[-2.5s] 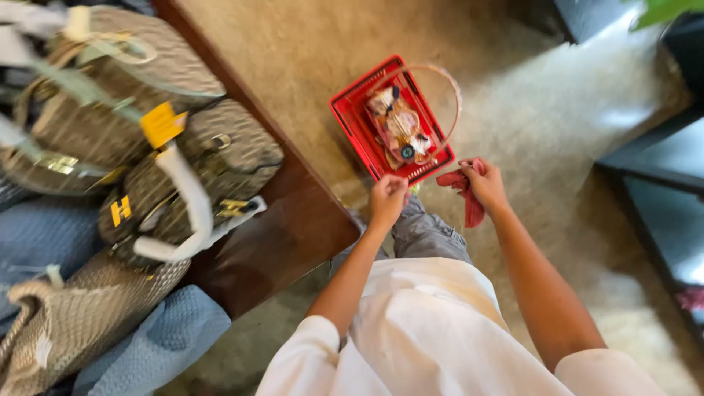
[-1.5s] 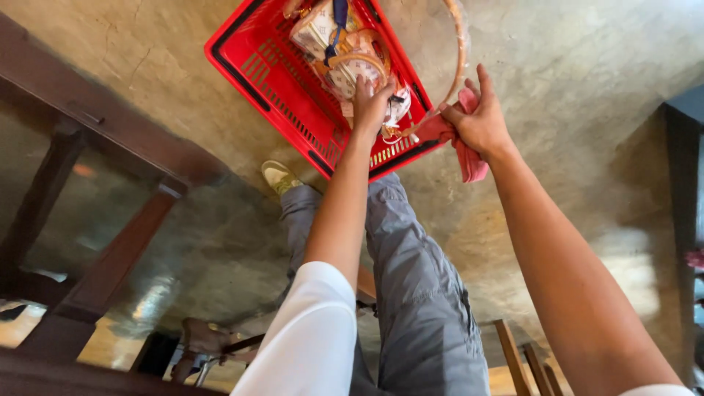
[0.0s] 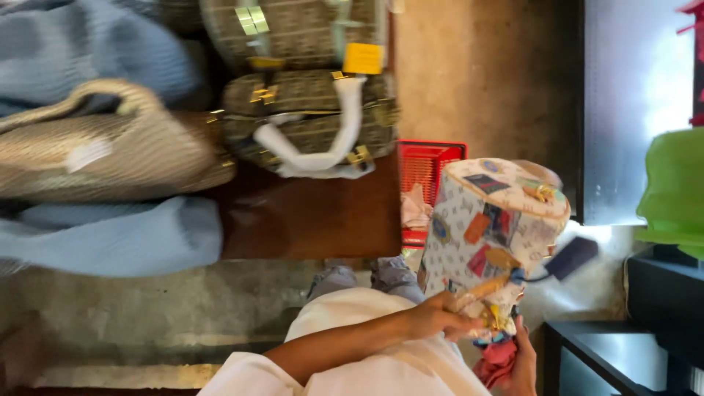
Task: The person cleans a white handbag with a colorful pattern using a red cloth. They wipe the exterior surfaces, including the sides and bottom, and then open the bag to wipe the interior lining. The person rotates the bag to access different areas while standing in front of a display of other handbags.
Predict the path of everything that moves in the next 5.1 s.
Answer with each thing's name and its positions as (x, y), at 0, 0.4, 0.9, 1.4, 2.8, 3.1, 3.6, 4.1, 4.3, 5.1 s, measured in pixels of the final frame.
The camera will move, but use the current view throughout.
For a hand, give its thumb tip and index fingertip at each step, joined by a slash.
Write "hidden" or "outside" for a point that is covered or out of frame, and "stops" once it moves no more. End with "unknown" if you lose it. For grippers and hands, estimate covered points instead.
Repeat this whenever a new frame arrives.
white patterned handbag: (487, 240) (450, 230) (426, 228) (407, 232) (386, 187) (376, 187) (391, 184) (392, 186) stops
red cloth: (497, 361) (526, 330) (522, 281) (499, 266) (288, 211) (360, 213) (342, 202) (322, 213) (337, 226) (364, 216)
left hand: (475, 325)/(457, 335) (428, 316)/(402, 316) (462, 329)/(439, 338) (458, 303)/(447, 322) (333, 235)/(293, 204) (322, 226)/(287, 200) (336, 219)/(302, 197) (330, 223)/(302, 203) (334, 226)/(302, 205) (338, 227)/(304, 209)
right hand: (521, 321)/(500, 319) (525, 297)/(547, 270) (513, 257)/(522, 246) (497, 239)/(511, 250) (303, 233)/(274, 221) (364, 235)/(355, 222) (341, 228)/(332, 208) (333, 231)/(305, 218) (334, 239)/(310, 231) (377, 239)/(353, 221)

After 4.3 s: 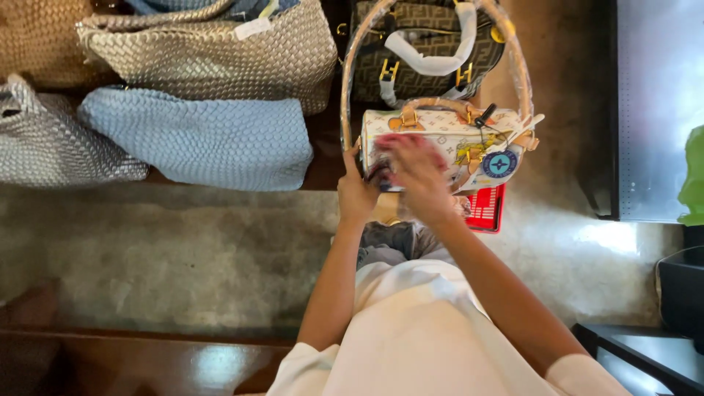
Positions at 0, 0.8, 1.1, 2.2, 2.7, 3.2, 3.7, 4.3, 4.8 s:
red cloth: (409, 152) (428, 153) (430, 154) (434, 153) (437, 163) (431, 159) (493, 166) (487, 161) (498, 154)
right hand: (401, 167)/(383, 152) (435, 179)/(417, 157) (436, 180)/(419, 156) (439, 177)/(421, 151) (422, 192)/(418, 173) (418, 184)/(420, 162) (464, 192)/(477, 171) (461, 187)/(479, 164) (502, 168)/(511, 145)

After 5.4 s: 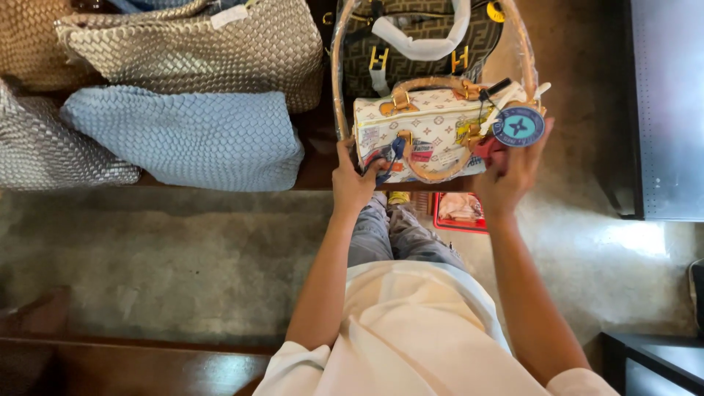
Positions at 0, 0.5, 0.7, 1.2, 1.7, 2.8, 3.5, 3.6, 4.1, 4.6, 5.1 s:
white patterned handbag: (440, 134) (442, 135) (443, 132) (447, 135) (447, 128) (445, 163) (437, 167) (438, 167) (441, 168) (444, 168) (447, 163)
red cloth: (488, 150) (484, 129) (434, 155) (398, 160) (501, 176) (479, 146) (458, 153) (456, 153) (398, 117) (416, 113) (375, 132)
left hand: (388, 158)/(357, 139) (391, 161)/(360, 139) (384, 160)/(359, 137) (377, 174)/(356, 138) (382, 179)/(327, 149) (407, 183)/(370, 161) (393, 185)/(362, 159) (394, 185)/(363, 159) (389, 185)/(362, 157) (397, 188)/(369, 162) (389, 191)/(366, 158)
right hand: (502, 150)/(517, 120) (490, 141)/(499, 100) (400, 162)/(378, 151) (365, 184)/(356, 173) (525, 177)/(536, 167) (474, 149)/(483, 138) (477, 163)/(465, 136) (474, 164)/(461, 136) (413, 154)/(394, 132) (420, 143)/(405, 124) (390, 176)/(369, 158)

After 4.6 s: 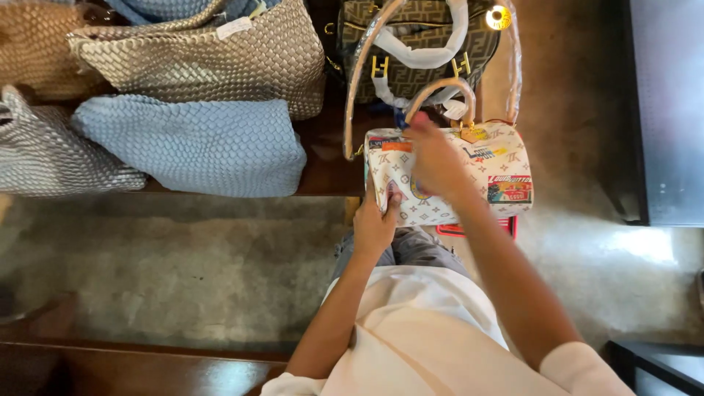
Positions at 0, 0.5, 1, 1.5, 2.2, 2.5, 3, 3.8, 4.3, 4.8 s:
red cloth: (419, 122) (379, 141) (522, 127) (404, 152) (373, 134) (391, 140) (424, 153) (477, 132) (438, 111) (436, 149)
left hand: (401, 195)/(374, 170) (394, 199)/(371, 167) (387, 184)/(376, 160) (377, 192)/(373, 168) (386, 203)/(371, 176) (387, 191)/(368, 173) (393, 189)/(378, 173) (390, 185)/(376, 175) (396, 182)/(377, 176) (398, 180)/(384, 173)
right hand: (423, 151)/(408, 133) (395, 184)/(374, 167) (510, 158)/(505, 141) (434, 181)/(410, 168) (372, 170)/(353, 153) (382, 136)/(371, 130) (444, 183)/(425, 172) (473, 177)/(463, 147) (432, 132)/(428, 132) (449, 190)/(430, 170)

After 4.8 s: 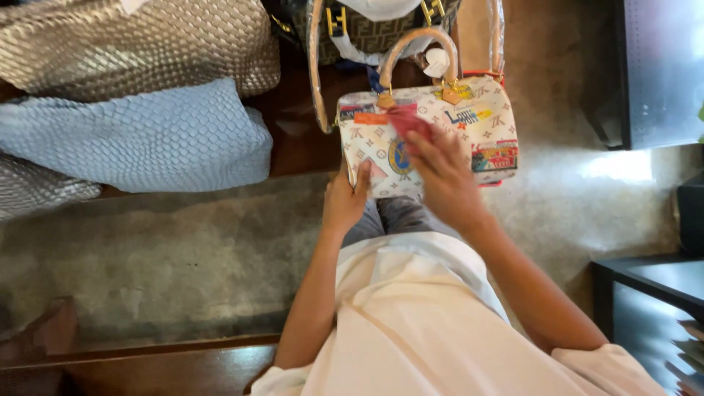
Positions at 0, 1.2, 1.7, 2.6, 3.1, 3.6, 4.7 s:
white patterned handbag: (428, 137) (423, 143) (424, 141) (424, 145) (414, 135) (418, 138) (384, 131)
red cloth: (409, 123) (499, 119) (347, 144) (510, 198) (523, 87) (425, 95) (284, 115)
left hand: (371, 163)/(356, 154) (373, 162)/(355, 152) (345, 171)/(347, 155) (382, 202)/(348, 171) (379, 184)/(308, 145) (378, 184)/(312, 140) (345, 178)/(305, 147)
right hand: (429, 168)/(405, 148) (500, 162)/(492, 137) (344, 180)/(331, 160) (516, 170)/(509, 149) (495, 143)/(499, 107) (419, 150)/(407, 126) (313, 157)/(296, 141)

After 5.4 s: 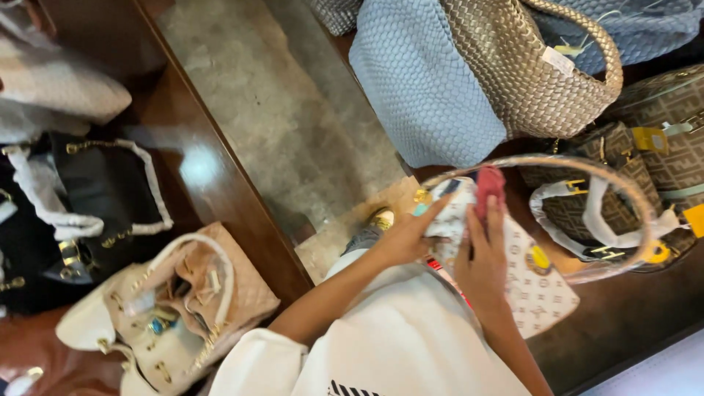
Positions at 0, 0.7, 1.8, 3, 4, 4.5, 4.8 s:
white patterned handbag: (500, 262) (498, 293) (515, 287) (519, 250) (510, 242) (480, 249) (477, 256)
red cloth: (489, 189) (457, 233) (451, 242) (521, 311) (482, 214) (593, 286) hidden
left hand: (438, 243)/(449, 196) (429, 281)/(420, 238) (425, 282)/(408, 244) (441, 245)/(421, 207) (446, 238)/(427, 200) (413, 247)/(400, 204) (412, 268)/(405, 223)
right hand: (466, 232)/(467, 206) (469, 275)/(445, 256) (473, 294)/(449, 268) outside/(496, 317) (484, 258)/(474, 237) (605, 262)/(613, 264) (557, 244)/(548, 243)

